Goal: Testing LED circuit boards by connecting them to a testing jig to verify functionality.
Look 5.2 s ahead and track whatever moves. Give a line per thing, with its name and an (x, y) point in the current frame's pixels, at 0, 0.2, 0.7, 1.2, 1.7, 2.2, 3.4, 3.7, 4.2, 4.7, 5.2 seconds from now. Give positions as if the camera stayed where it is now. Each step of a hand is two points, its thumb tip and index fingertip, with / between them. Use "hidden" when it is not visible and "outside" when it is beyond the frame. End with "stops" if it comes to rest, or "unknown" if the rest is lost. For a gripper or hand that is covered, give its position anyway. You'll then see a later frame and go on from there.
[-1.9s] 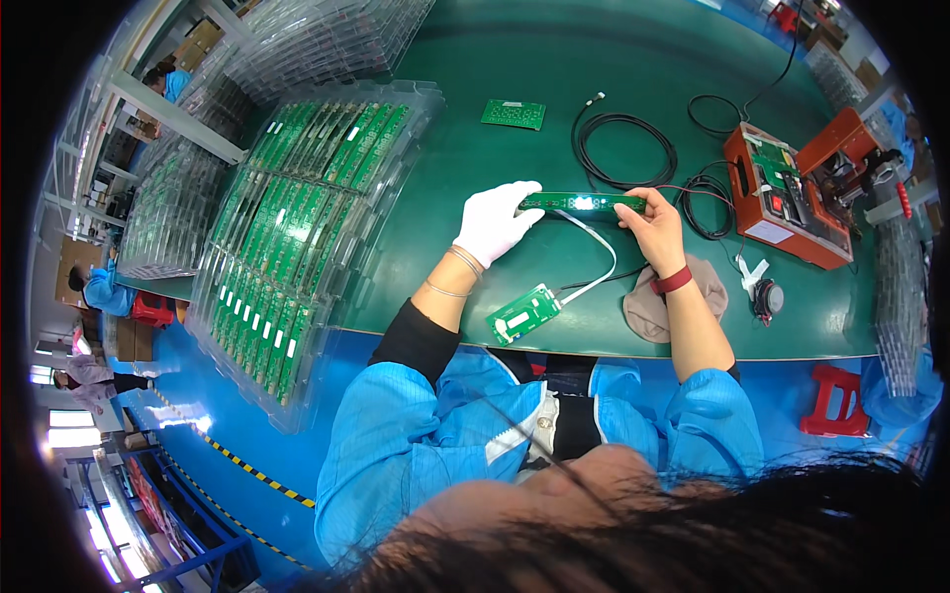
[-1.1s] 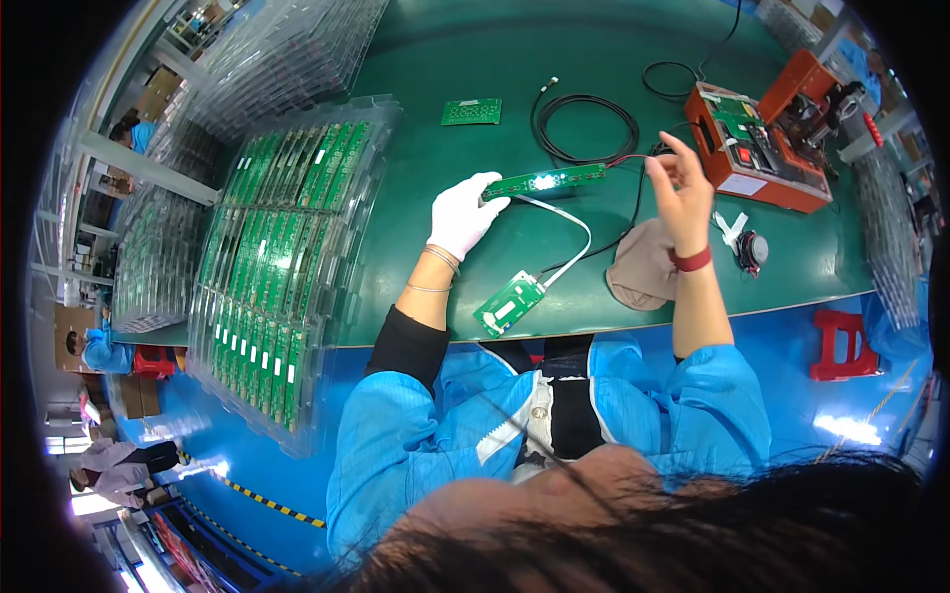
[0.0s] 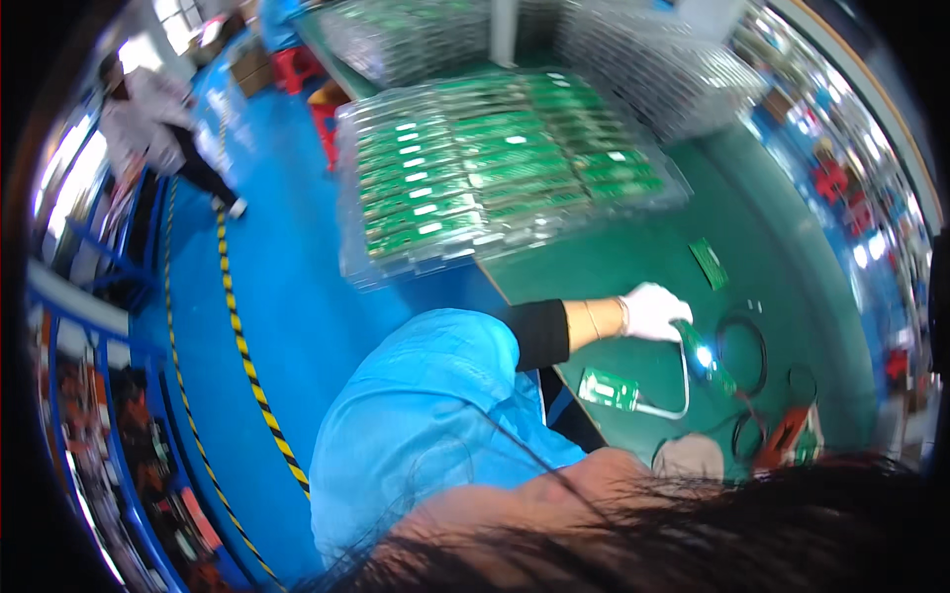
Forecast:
long green LED circuit board: (705, 357) (699, 356) (686, 346) (690, 348) (686, 342) (684, 345) (690, 350) (685, 346) (694, 346) (696, 350) (692, 265)
left hand: (673, 335)/(678, 318) (676, 339)/(683, 321) (657, 327)/(670, 312) (659, 327)/(671, 311) (659, 324)/(672, 308) (655, 324)/(669, 308) (659, 329)/(672, 312) (657, 327)/(669, 311) (660, 327)/(672, 311) (663, 342)/(674, 329) (684, 306)/(693, 283)
right hand: (728, 518)/(743, 515) (726, 524)/(743, 520) (724, 520)/(742, 516) (729, 510)/(747, 506) (734, 517)/(743, 516) (729, 512)/(741, 509) (730, 512)/(745, 509) (751, 471)/(770, 467) (769, 429)/(784, 425) (731, 377)/(730, 365) (713, 366)/(708, 361)

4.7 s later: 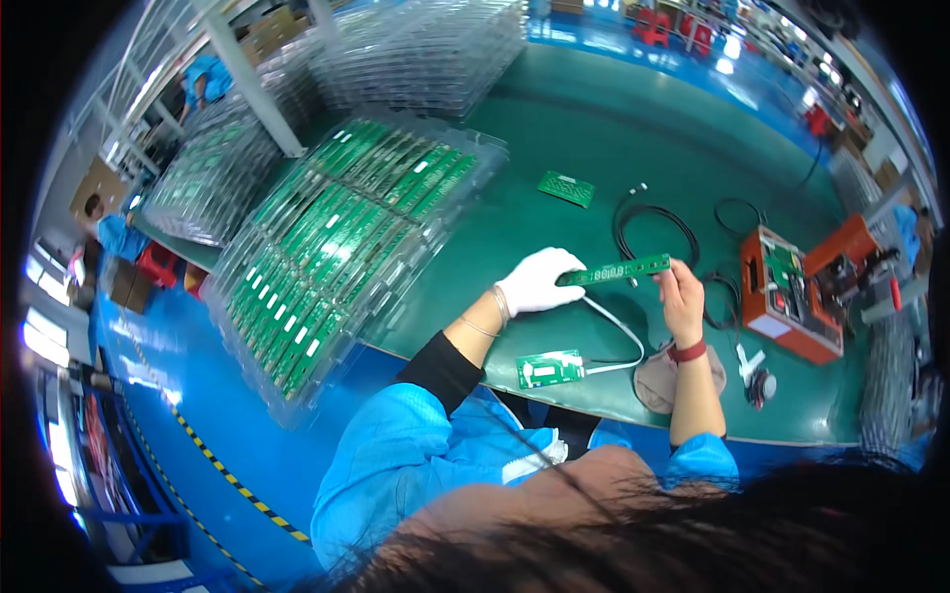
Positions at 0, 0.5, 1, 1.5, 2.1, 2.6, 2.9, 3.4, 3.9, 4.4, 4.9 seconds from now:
long green LED circuit board: (613, 271) (553, 204) (623, 233) (639, 264) (594, 234) (506, 209) (238, 236) (242, 247) (246, 257) (242, 234) (242, 234)
white ribbon cable: (638, 344) (638, 344) (598, 373) (593, 373) (604, 379) (604, 377) (605, 379) (608, 366) (613, 382) stops
left hand: (575, 289)/(578, 270) (567, 247)/(565, 219) (609, 274)/(613, 238) (614, 288)/(628, 256) (580, 263)/(584, 231) (465, 236)/(476, 222) (234, 250)/(235, 241) (236, 266)/(236, 263) (240, 272)/(241, 274) (235, 253)/(235, 253) (236, 263)/(237, 264)
right hand: (661, 272)/(653, 262) (636, 276)/(630, 274) (594, 307)/(595, 310) (596, 313)/(598, 313) (601, 297)/(595, 292) (598, 300)/(591, 294) (609, 303)/(603, 296) (623, 287)/(618, 279) (626, 286)/(620, 277) stops

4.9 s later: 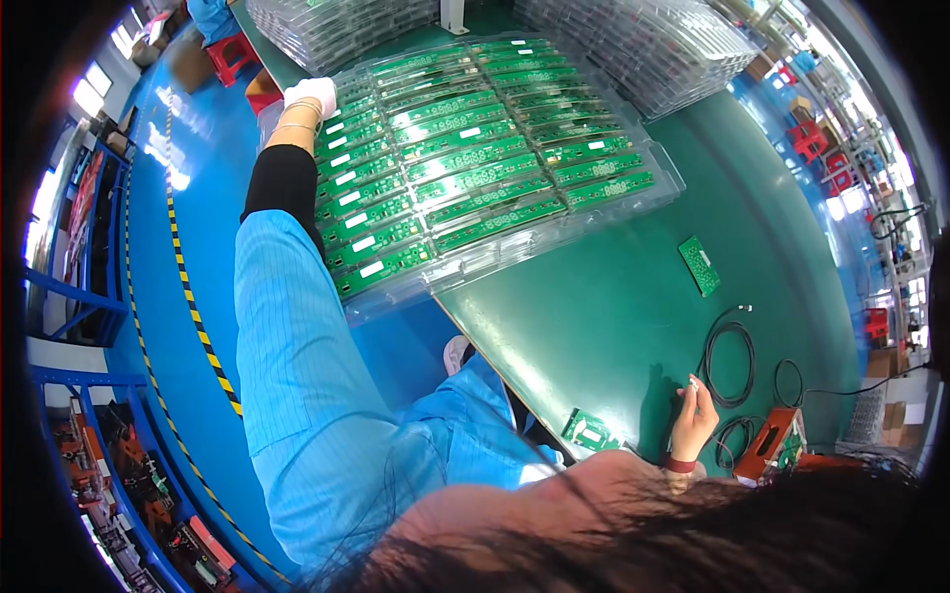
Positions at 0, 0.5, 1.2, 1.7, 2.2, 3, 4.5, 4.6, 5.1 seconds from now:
long green LED circuit board: (346, 89) (369, 39) (677, 312) (690, 309) (670, 319) (676, 309) (683, 334) (687, 341) (693, 354)
white ribbon cable: (636, 466) (640, 466) (663, 491) (674, 490) (677, 504) (667, 493) (668, 474) stops
left hand: (321, 103)/(321, 104) (344, 60)/(348, 55) (689, 313)/(700, 304) (682, 334)/(700, 326) (658, 327)/(676, 333) (659, 333)/(687, 311) (683, 348)/(700, 330) (684, 357)/(704, 338) (683, 371)/(703, 350)
right hand: (690, 390)/(690, 378) (688, 389)/(688, 376) (675, 387)/(674, 375) (687, 385)/(684, 375) (690, 383)/(681, 372) (668, 380)/(660, 371) (651, 392)/(648, 389) (650, 392)/(646, 391) (647, 394)/(641, 398)

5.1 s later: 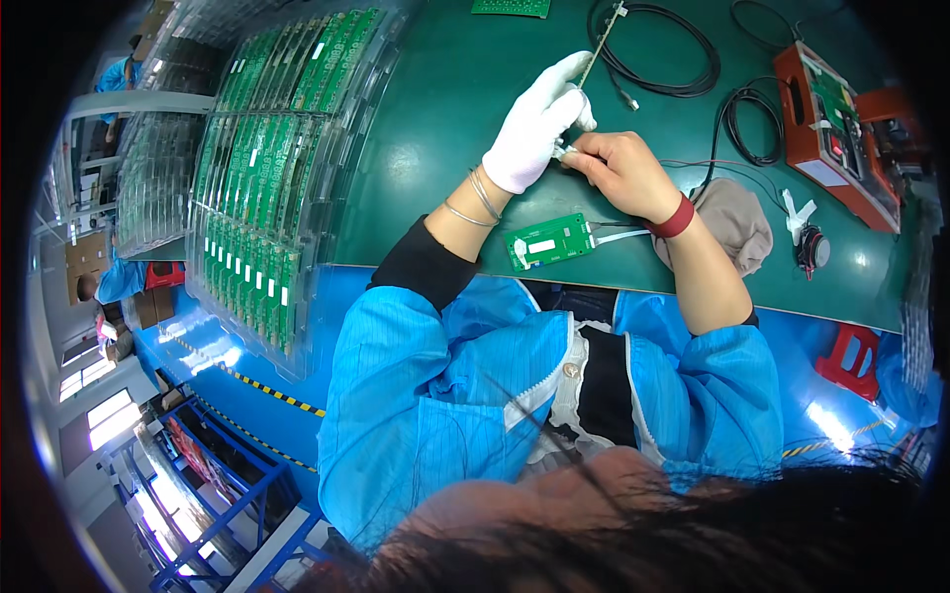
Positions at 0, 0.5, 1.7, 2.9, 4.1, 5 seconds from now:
long green LED circuit board: (586, 74) (593, 64) (598, 114) (588, 92) (585, 88) (577, 90)
white ribbon cable: (620, 236) (616, 233) (619, 124) stops
thin red and black power wire: (701, 163) (701, 163) (731, 141) (725, 116) (761, 107) (761, 107)
left hand: (575, 101)/(584, 61) (579, 101)/(585, 59) (565, 134)/(589, 106) (528, 112)/(530, 80) (502, 72)/(503, 60) (509, 76)/(512, 63)
right hand: (570, 156)/(576, 164) (569, 153)/(575, 161) (654, 103)/(640, 104) (706, 99)/(706, 95) (675, 93)/(653, 82) (659, 106)/(641, 83)

